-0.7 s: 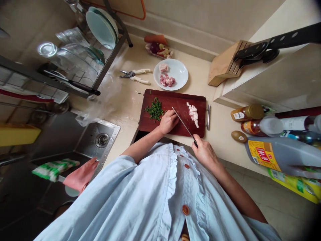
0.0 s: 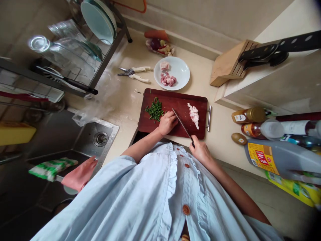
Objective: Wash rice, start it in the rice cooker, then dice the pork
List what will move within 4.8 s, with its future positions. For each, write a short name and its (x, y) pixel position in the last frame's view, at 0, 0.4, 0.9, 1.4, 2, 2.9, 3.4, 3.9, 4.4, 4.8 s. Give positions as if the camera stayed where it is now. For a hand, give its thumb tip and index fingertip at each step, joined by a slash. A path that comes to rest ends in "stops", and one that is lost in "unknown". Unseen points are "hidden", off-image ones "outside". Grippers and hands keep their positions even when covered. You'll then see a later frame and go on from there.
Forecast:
steel cleaver with black handle: (185, 129) (187, 127) (180, 120) (187, 129) (186, 124) (187, 123) (187, 130) (184, 126) (188, 132) (191, 130)
right hand: (191, 141)/(189, 136) (195, 144)/(193, 139) (187, 135)/(185, 132) (194, 145)/(191, 141) (192, 141)/(189, 139) (192, 139)/(190, 137) (194, 147)/(191, 143) (189, 139)/(187, 137) (193, 146)/(191, 145) (194, 142)/(192, 140)

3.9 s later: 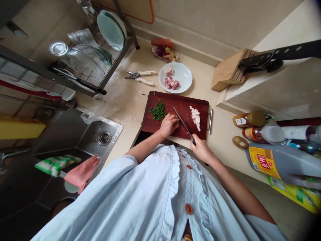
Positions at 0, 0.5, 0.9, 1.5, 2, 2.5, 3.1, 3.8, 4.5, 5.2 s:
steel cleaver with black handle: (186, 127) (189, 133) (192, 131) (190, 127) (189, 131) (183, 121) (188, 130) (190, 126) (188, 123) (185, 125)
right hand: (190, 140)/(188, 138) (194, 146)/(192, 146) (195, 143)/(192, 141) (195, 145)/(192, 141) (192, 146)/(192, 146) (187, 137)/(186, 136) (190, 141)/(190, 140) (194, 143)/(192, 140) (192, 140)/(190, 138) (190, 142)/(188, 140)

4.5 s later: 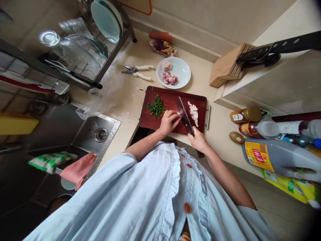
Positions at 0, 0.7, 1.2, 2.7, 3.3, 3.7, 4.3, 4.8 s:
steel cleaver with black handle: (187, 119) (183, 121) (180, 114) (189, 119) (188, 120) (192, 119) (196, 117) (191, 122)
piece of raw pink pork: (179, 116) (177, 117) (177, 117) (176, 114) (173, 113) (173, 113) (175, 110) (177, 116)
left hand: (179, 118)/(179, 116) (178, 117)/(176, 118) (178, 117)/(176, 117) (169, 122)/(174, 119) (168, 108)/(170, 109) (174, 104)/(175, 104) (173, 105)/(176, 104) (175, 116)/(176, 116)
right hand: (190, 136)/(188, 134) (188, 138)/(186, 136) (184, 132)/(183, 129) (190, 134)/(189, 129) (190, 132)/(196, 133) (195, 131)/(201, 136) (195, 132)/(199, 133) (193, 137)/(193, 136)

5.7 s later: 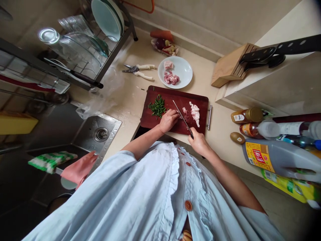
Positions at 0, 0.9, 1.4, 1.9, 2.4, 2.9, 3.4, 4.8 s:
steel cleaver with black handle: (184, 120) (188, 128) (183, 122) (188, 129) (185, 126) (190, 122) (188, 125) (185, 120)
right hand: (189, 136)/(187, 133) (193, 144)/(191, 142) (190, 138)/(187, 135) (193, 145)/(191, 143) (190, 139)/(187, 137) (194, 140)/(192, 138) (192, 139)/(190, 138) (191, 136)/(189, 134)

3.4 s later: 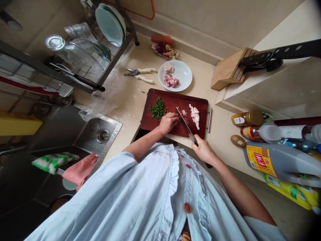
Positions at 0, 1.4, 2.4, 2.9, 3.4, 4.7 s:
steel cleaver with black handle: (188, 128) (184, 122) (183, 123) (181, 119) (186, 129) (189, 126)
right hand: (191, 141)/(190, 140) (190, 138)/(188, 136) (190, 139)/(188, 137) (187, 135)/(186, 133) (193, 145)/(190, 143) (193, 141)/(192, 140)

